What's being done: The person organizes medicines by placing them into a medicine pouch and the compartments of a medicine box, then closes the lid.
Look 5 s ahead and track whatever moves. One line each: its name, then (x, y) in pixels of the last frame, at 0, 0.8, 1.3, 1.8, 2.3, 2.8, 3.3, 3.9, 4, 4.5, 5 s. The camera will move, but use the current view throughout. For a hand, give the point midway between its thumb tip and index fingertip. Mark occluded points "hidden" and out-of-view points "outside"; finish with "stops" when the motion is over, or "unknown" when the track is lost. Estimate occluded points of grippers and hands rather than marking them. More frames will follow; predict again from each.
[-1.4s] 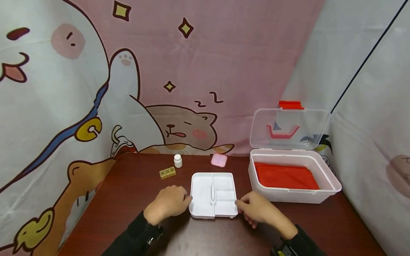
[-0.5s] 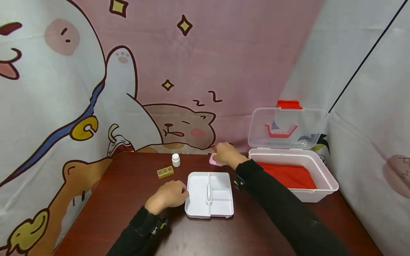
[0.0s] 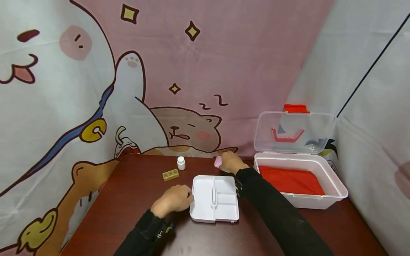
pink square pill case: (218, 161) (219, 160) (208, 174) (199, 193) (197, 202) (198, 205) stops
left hand: (193, 202) (193, 203) (193, 202) (191, 202) (193, 195) (193, 195) (193, 197) (191, 197) (191, 197) (189, 191) (174, 165)
right hand: (221, 162) (223, 160) (211, 174) (202, 196) (202, 205) (201, 206) (227, 182) (233, 193) stops

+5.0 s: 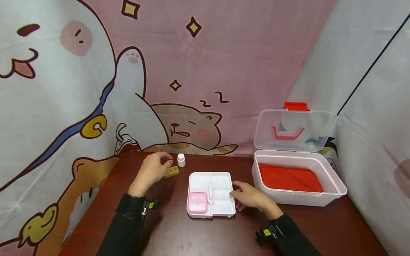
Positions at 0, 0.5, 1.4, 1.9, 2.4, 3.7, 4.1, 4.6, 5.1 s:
yellow rectangular pill case: (171, 171) (172, 171) (170, 169) (198, 173) (220, 193) (226, 207) stops
left hand: (175, 162) (175, 168) (173, 170) (201, 174) (221, 196) (226, 209) (227, 204) (207, 173) (191, 160)

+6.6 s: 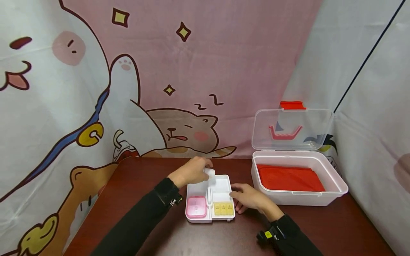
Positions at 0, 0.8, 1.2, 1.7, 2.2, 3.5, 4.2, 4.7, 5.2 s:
small white medicine bottle: (209, 172) (222, 180) (224, 183) (279, 160) stops
white compartment tray: (209, 198) (209, 198) (209, 198) (209, 198) (209, 198) (209, 196) (222, 180) (260, 165) (284, 165)
left hand: (212, 173) (226, 180) (226, 184) (224, 179) (201, 179) (191, 193) (201, 173) (237, 159) (259, 165)
right hand: (231, 193) (231, 193) (231, 193) (231, 194) (230, 193) (231, 192) (246, 176) (284, 159) (311, 156)

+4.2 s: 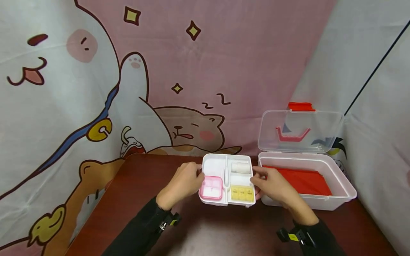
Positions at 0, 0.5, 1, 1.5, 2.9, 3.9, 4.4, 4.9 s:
white compartment tray: (227, 179) (266, 165) (291, 166) (292, 170) (292, 169) (289, 173) stops
left hand: (206, 172) (243, 159) (265, 165) (268, 170) (268, 169) (265, 173) stops
right hand: (252, 176) (290, 160) (318, 158) (319, 162) (319, 162) (314, 166) stops

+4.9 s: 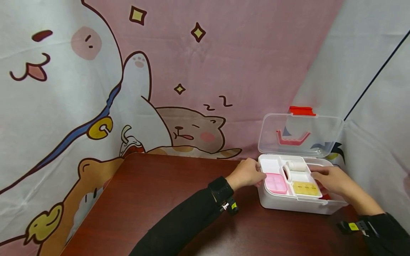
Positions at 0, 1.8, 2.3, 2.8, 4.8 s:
white compartment tray: (288, 176) (216, 173) stops
white medicine box with clear lid and red latch: (303, 183) (303, 183) (303, 183) (302, 184) (284, 190)
left hand: (266, 178) (262, 158) (263, 139) (266, 137) (248, 141)

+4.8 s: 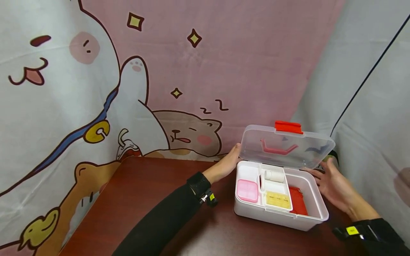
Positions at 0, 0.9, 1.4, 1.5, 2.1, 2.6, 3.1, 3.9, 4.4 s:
white medicine box with clear lid and red latch: (279, 193) (228, 184) (225, 181) (224, 181) (226, 181) (225, 181) (225, 181) (225, 178) (226, 177)
left hand: (244, 144) (192, 142) (188, 143) (189, 144) (189, 156) (190, 163) (193, 167) (195, 171) (196, 168)
right hand: (324, 157) (267, 146) (264, 146) (264, 147) (263, 158) (262, 163) (263, 167) stops

